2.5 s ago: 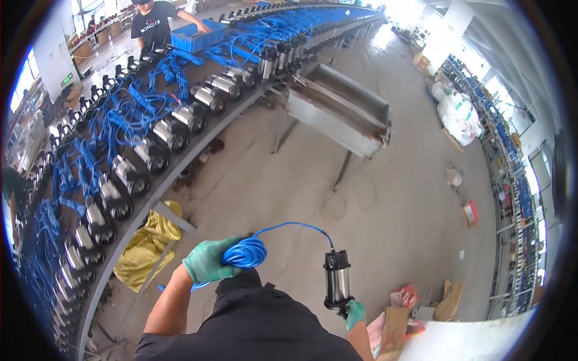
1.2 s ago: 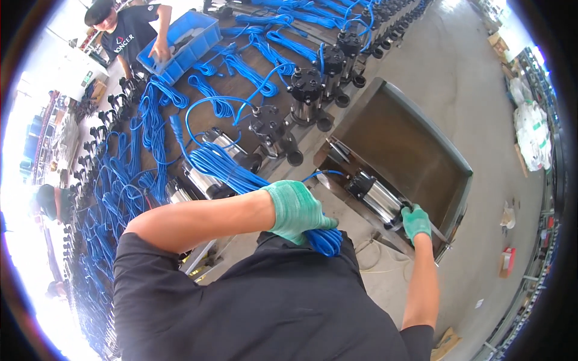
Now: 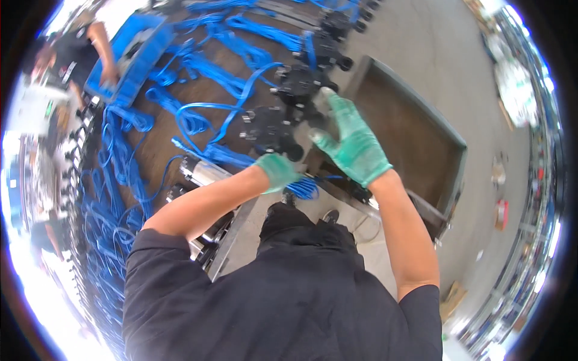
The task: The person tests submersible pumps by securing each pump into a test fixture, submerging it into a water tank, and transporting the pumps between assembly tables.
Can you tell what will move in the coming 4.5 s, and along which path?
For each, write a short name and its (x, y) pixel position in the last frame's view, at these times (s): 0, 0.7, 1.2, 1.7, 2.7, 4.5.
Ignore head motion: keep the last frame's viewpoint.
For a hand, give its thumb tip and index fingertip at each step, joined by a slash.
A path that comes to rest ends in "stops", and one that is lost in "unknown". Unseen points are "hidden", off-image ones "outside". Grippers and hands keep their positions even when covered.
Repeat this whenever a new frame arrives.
steel and black submersible pump: (354, 190) (400, 207) (406, 212) (405, 210) (408, 212) (401, 209)
coiled blue power cable: (257, 169) (277, 178) stops
metal T-handle test fitting: hidden hidden (440, 240) (420, 230) (413, 221) (416, 225)
left hand: (284, 179)/(300, 173) (326, 187)/(322, 168) (347, 189)/(334, 165) stops
right hand: (315, 135)/(329, 90) (417, 249)/(423, 247) (427, 235)/(433, 234) (403, 222)/(402, 216) (400, 209)/(393, 207) (401, 219)/(403, 207)

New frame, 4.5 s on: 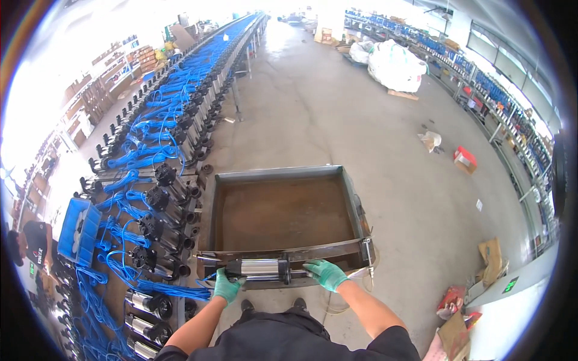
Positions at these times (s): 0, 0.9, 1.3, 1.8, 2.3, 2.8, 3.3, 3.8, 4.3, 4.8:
air inflator nozzle with hose: (369, 262) (369, 262) (369, 262) (369, 246) (332, 282) (320, 280) (321, 280) (332, 280) (377, 262) (359, 257)
left hand: (245, 279)/(231, 267) (245, 278)/(232, 265) (243, 280)/(229, 266) (239, 277)/(224, 266) (240, 277)/(226, 266) (241, 277)/(227, 268) (241, 278)/(227, 270) (241, 278)/(227, 268) (249, 277)/(233, 268) (201, 251)/(204, 252)
right hand: (312, 274)/(308, 263) (304, 269)/(301, 266) (310, 268)/(313, 269) (364, 250)/(374, 248) (328, 264)/(324, 265) (322, 269)/(318, 268) (322, 267)/(317, 269) (330, 268)/(329, 263) (375, 241)/(379, 241) (309, 248)/(313, 242)

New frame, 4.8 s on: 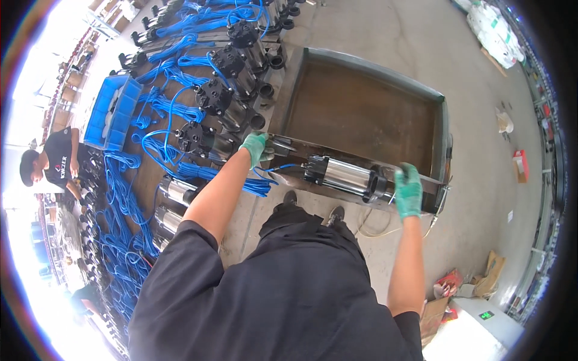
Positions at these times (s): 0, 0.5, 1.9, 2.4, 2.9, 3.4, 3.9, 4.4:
metal T-handle test fitting: (275, 143) (269, 149) (292, 162) stops
left hand: (267, 134)/(269, 135) (277, 148)/(275, 147) (287, 166)/(290, 155) (287, 158)/(294, 152) (288, 162)/(290, 158) (291, 157)/(282, 159) (287, 166)/(288, 153) (288, 149)/(285, 166)
right hand: (399, 169)/(403, 164) (383, 166)/(384, 166) stops

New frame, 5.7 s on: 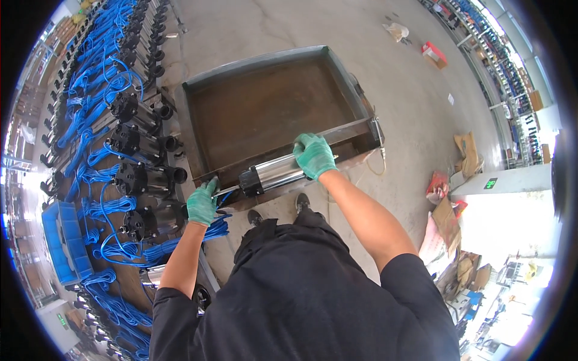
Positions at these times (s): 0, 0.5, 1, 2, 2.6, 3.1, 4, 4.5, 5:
air inflator nozzle with hose: (380, 138) (380, 138) (380, 138) (381, 141) (255, 208) (212, 222) (208, 220) (209, 218) (289, 175)
left hand: (217, 194)/(216, 181) (220, 197)/(219, 191) (222, 206)/(221, 196) (205, 212)/(194, 197) (238, 186)/(235, 177) (194, 200)/(202, 204) (205, 192)/(213, 198) (202, 192)/(209, 199) (264, 158)/(271, 157)
right hand: (298, 145)/(299, 142) (298, 146)/(298, 144) (298, 150)/(297, 148) (383, 145)/(386, 147) (265, 221)/(253, 205) (291, 158)/(289, 150) (297, 155)/(295, 150) (295, 157)/(293, 151) (308, 203)/(303, 190)

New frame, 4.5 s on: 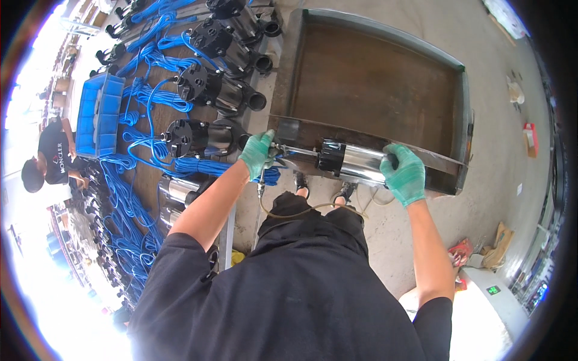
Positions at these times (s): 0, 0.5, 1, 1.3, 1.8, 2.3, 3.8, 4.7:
steel and black submersible pump: (363, 164) (373, 167) (373, 167) (373, 167) (399, 169) (424, 119) (366, 98) (370, 98)
coiled blue power cable: (213, 169) (213, 169) (213, 169) (213, 169) (220, 171) (219, 178) (235, 175) (227, 176)
metal T-handle test fitting: (411, 181) (411, 181) (411, 181) (411, 181) (437, 171) (460, 162) hidden (401, 112)
metal T-handle test fitting: (296, 150) (296, 150) (296, 150) (296, 150) (323, 145) (372, 71) (325, 92) (329, 91)
air inflator nozzle with hose: (266, 162) (379, 180) (458, 183) (461, 189) (461, 189) (461, 189) hidden hidden
left hand: (272, 131)/(275, 141) (365, 147)/(370, 147) (286, 175)/(284, 167) (267, 187)/(261, 171) (256, 183)/(260, 172) (245, 194)/(251, 177) (259, 180)/(257, 158) (337, 105)/(330, 105)
right hand: (388, 158)/(389, 150) (370, 208)/(372, 192) (450, 194)/(453, 192) (432, 181)/(440, 170) (437, 169)/(434, 167) (459, 128)/(455, 129) (396, 107)/(394, 99) (415, 109)/(413, 98)

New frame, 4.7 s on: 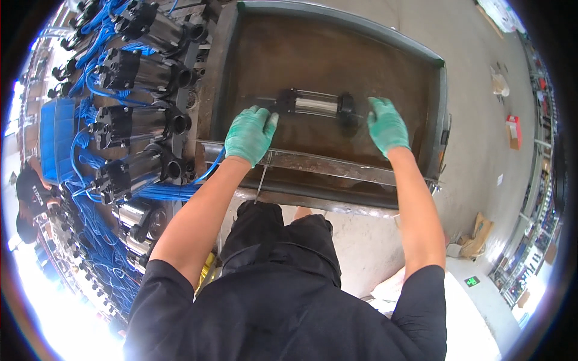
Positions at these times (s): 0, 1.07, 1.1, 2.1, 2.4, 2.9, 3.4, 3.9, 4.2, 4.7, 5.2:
steel and black submersible pump: (316, 105) (330, 110) (331, 111) (330, 119) (331, 121) (331, 120) (320, 112) (307, 110) stops
metal T-handle test fitting: (359, 117) (355, 121) (355, 121) (354, 133) (356, 135) (354, 135) (359, 133) hidden hidden hidden hidden
left hand: (274, 116)/(266, 116) (323, 100)/(311, 96) (323, 101)/(312, 97) (320, 114)/(312, 110) (321, 115)/(313, 111) (318, 117)/(311, 115) (335, 131)/(331, 126) (347, 135)/(341, 128) (348, 137)/(343, 125) (350, 134)/(342, 124) (349, 132)/(343, 125)
right hand: (376, 113)/(375, 100) (420, 145)/(417, 152) (420, 144)/(417, 152) (418, 143)/(415, 151) (417, 144)/(415, 150) (419, 144)/(415, 151) (420, 145)/(420, 153) stops

